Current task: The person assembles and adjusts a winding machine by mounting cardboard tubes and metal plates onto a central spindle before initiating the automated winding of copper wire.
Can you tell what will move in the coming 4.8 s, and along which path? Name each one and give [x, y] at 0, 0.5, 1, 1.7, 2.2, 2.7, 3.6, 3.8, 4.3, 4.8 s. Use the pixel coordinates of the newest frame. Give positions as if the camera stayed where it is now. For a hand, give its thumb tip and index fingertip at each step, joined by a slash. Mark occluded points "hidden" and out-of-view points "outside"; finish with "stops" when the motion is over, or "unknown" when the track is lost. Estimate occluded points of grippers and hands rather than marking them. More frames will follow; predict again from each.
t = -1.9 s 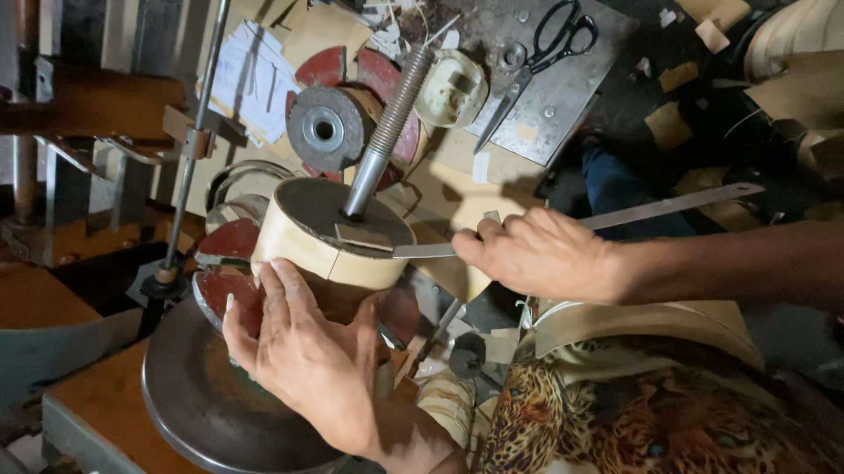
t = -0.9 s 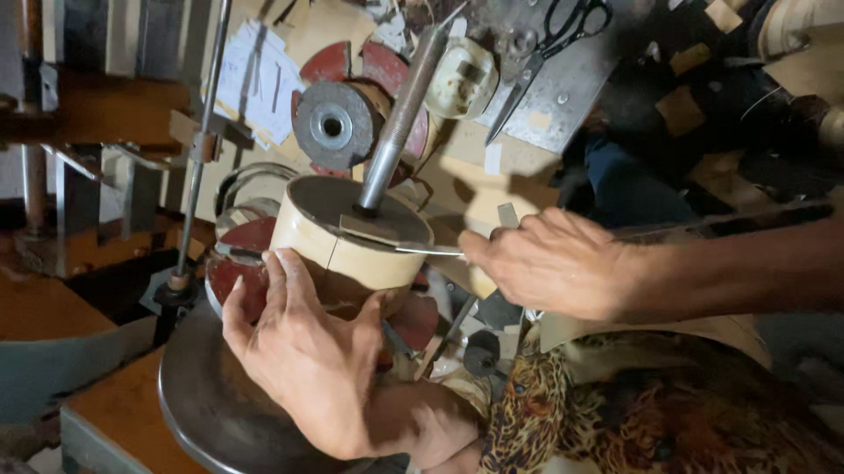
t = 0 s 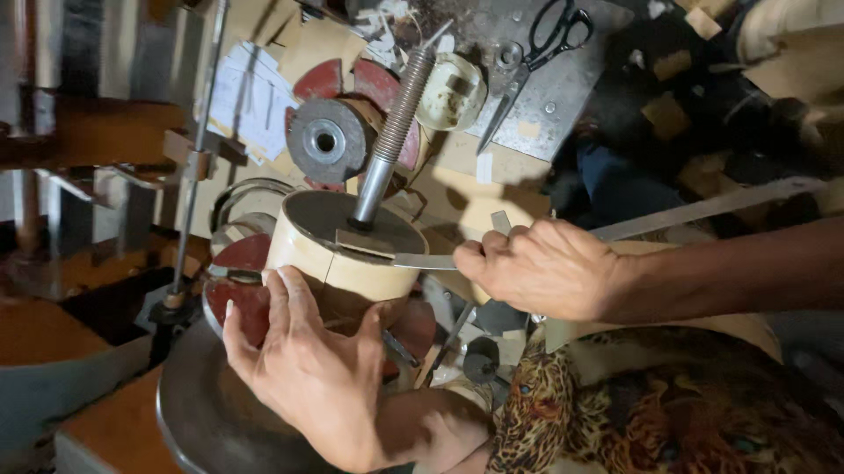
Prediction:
long steel ruler: [604, 233] [429, 253] [410, 256] [445, 231] [307, 260] [359, 267] [504, 12] outside outside outside
cream cardboard-wrapped drum: [346, 253] [323, 249] [330, 258] [333, 264] [347, 277] [373, 271] [382, 252] [386, 264] [386, 289] [386, 289]
red slotted metal plate: [243, 283] [221, 286] [228, 291] [236, 298] [261, 304] [293, 305] [309, 310] [308, 311] [354, 328] [354, 328]
steel handwheel with threaded spindle: [261, 395] [240, 392] [251, 391] [259, 396] [280, 409] [309, 389] [312, 358] [323, 367] [316, 373] [316, 373]
left hand: [376, 307]/[286, 267] [387, 299]/[278, 267] [387, 309]/[281, 279] [381, 314]/[282, 283] [392, 314]/[293, 283] [412, 318]/[328, 281] [423, 306]/[300, 274] [416, 320]/[298, 301] [507, 239]/[485, 240] [532, 238]/[516, 244]
right hand: [507, 257]/[501, 249] [480, 278]/[477, 260] [511, 247]/[494, 237] [468, 247]/[485, 245] [369, 249]/[346, 205] [397, 263]/[387, 219] [528, 51]/[568, 39] outside outside outside/[581, 16]

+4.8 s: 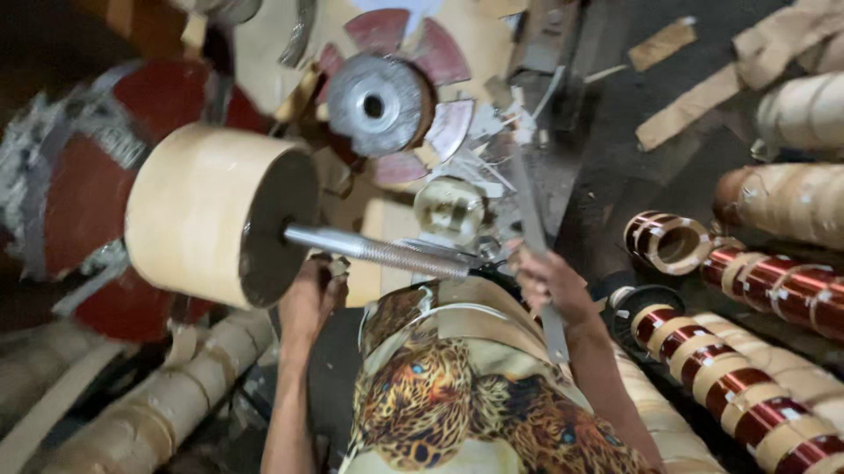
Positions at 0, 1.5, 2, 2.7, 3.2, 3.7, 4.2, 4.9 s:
long steel ruler: [534, 237] [505, 249] stops
yellow spacer cylinder with grey metal end: [380, 105] [354, 95] [356, 51] [411, 62] [422, 118] [472, 100] [547, 88] [546, 298]
red slotted metal plate: [398, 97] [398, 97] [398, 97] [398, 97] [379, 105] [413, 96] [482, 74] [439, 232]
left hand: [341, 276]/[328, 265] [383, 177]/[391, 183] [349, 193]/[359, 185] [323, 149]/[328, 143] [332, 143]/[342, 127] [395, 127]/[402, 147] [487, 140]/[468, 97] [459, 300]/[444, 255]
right hand: [536, 252]/[520, 238] [371, 158]/[359, 102] [367, 76]/[380, 33] [415, 126]/[437, 77] [412, 176]/[442, 137] [461, 149]/[501, 113] [546, 130]/[572, 77] [575, 300]/[602, 182]

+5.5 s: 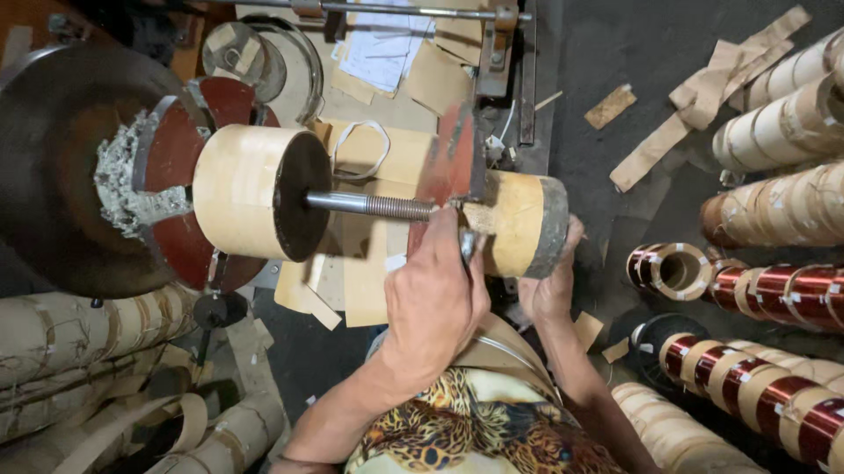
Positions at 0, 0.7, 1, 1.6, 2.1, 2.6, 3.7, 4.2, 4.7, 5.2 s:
yellow spacer cylinder with grey metal end: [517, 225] [480, 203] [505, 208] [485, 201] [360, 224] stops
red slotted metal plate: [448, 184] [393, 189] [382, 167] [431, 188] [293, 219] stops
steel hex nut: hidden hidden hidden hidden hidden hidden [493, 243] [491, 238] [457, 231] [454, 225]
left hand: [465, 239]/[446, 201] [393, 256]/[379, 226] [400, 265]/[383, 228] [328, 342]/[294, 321] [283, 306]/[273, 314] [307, 313]/[304, 316] [240, 342]/[239, 352] [303, 380]/[310, 398] [327, 378]/[333, 385] [337, 394]/[342, 397]
right hand: [571, 244]/[555, 212] [588, 251]/[535, 210] [582, 256]/[587, 232] [519, 247]/[525, 219] [525, 221]/[535, 197] [495, 251]/[503, 241] [501, 231]/[498, 260] [501, 263]/[487, 290] [473, 264]/[466, 197] [492, 236]/[489, 214]

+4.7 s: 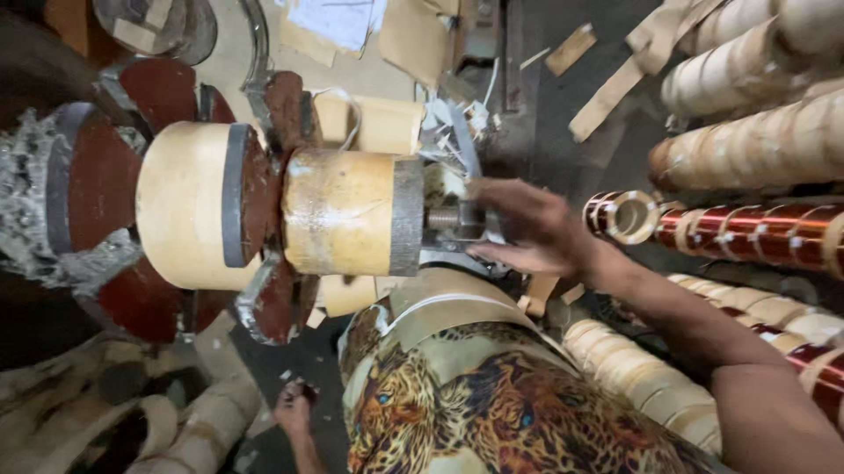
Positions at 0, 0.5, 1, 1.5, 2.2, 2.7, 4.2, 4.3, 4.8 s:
steel hex nut: [471, 219] [455, 209] [430, 190] [397, 196] [396, 185] [394, 203] [365, 206] [371, 192] [382, 185]
left hand: [299, 364]/[305, 370] [311, 380]/[317, 382] [308, 373]/[317, 377] [329, 384]/[338, 388] [311, 380]/[318, 388] [315, 381]/[326, 378] [324, 375]/[329, 383] [316, 375]/[321, 382] [326, 384]/[334, 384]
right hand: [485, 253]/[482, 182] [498, 221]/[491, 197] [432, 273]/[424, 252] [405, 253]/[399, 223] [424, 241]/[418, 272] [422, 300]/[399, 275] [381, 238]/[374, 198] [402, 173]/[394, 254] [409, 164]/[387, 169]

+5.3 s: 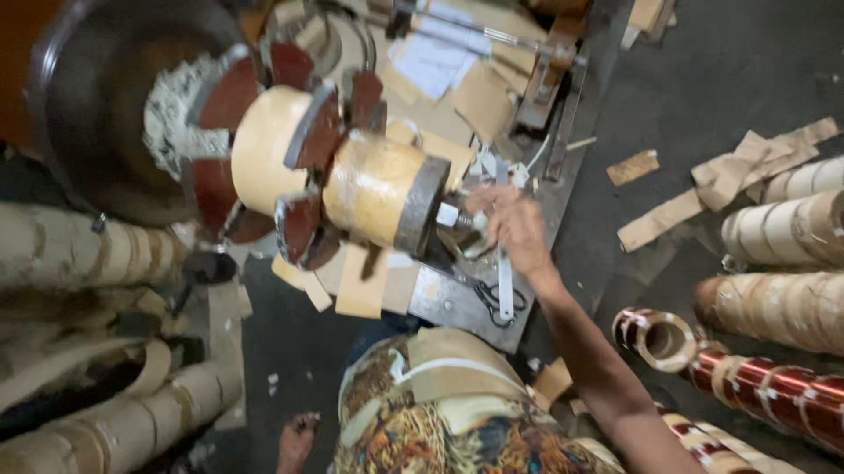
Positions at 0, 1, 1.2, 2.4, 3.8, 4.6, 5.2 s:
steel hex nut: [447, 215] [453, 237] hidden hidden hidden hidden hidden
cream cardboard-wrapped drum: [273, 150] [273, 150] [273, 150] [212, 164] [166, 188] stops
red slotted metal plate: [231, 141] [231, 141] [231, 141] [168, 154] [113, 187] stops
steel handwheel with threaded spindle: [142, 105] [142, 105] [142, 105] [18, 111] [2, 163] stops
left hand: [326, 400]/[329, 404] [273, 347]/[258, 332] [312, 273]/[265, 226] [272, 240]/[243, 175] [142, 221]/[166, 228] [108, 296]/[128, 299] [116, 298]/[130, 300]
right hand: [489, 220]/[479, 215] [445, 256]/[460, 229] [445, 256]/[458, 234] [458, 252]/[467, 226] [512, 244]/[524, 209] [447, 188]/[453, 150] [435, 193]/[433, 147]

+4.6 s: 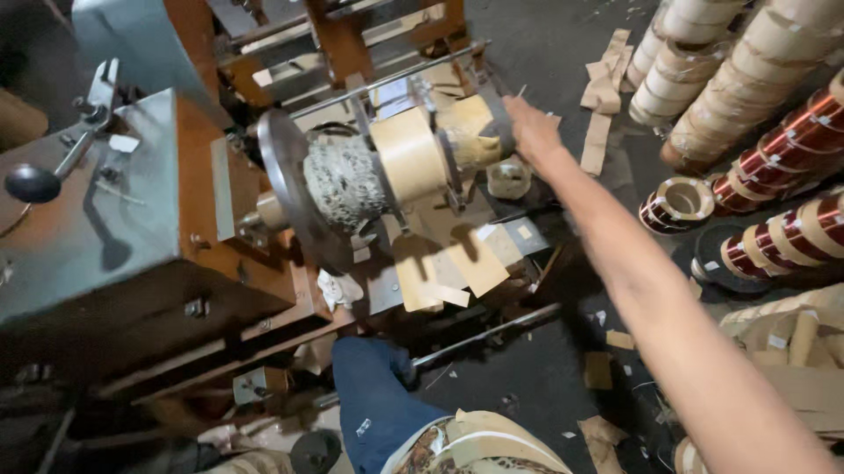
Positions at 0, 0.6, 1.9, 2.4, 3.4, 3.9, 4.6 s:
yellow spacer cylinder with grey metal end: [475, 129] [475, 129] [473, 139] [468, 128] [482, 133] [487, 147] [489, 135]
steel handwheel with threaded spindle: [303, 194] [303, 194] [292, 181] [285, 170] [291, 177] [310, 185] [308, 156]
left hand: [311, 409]/[322, 411] [321, 402]/[328, 406] [284, 162]/[272, 178] [298, 207]/[287, 213] [288, 195]/[273, 199] [327, 232]/[290, 220] [306, 188]/[292, 190]
right hand: [517, 121]/[507, 97] [514, 125]/[499, 96] [511, 137]/[503, 120] [514, 138]/[518, 130] [524, 141]/[510, 113] [525, 151]/[518, 125] [536, 146]/[538, 130]

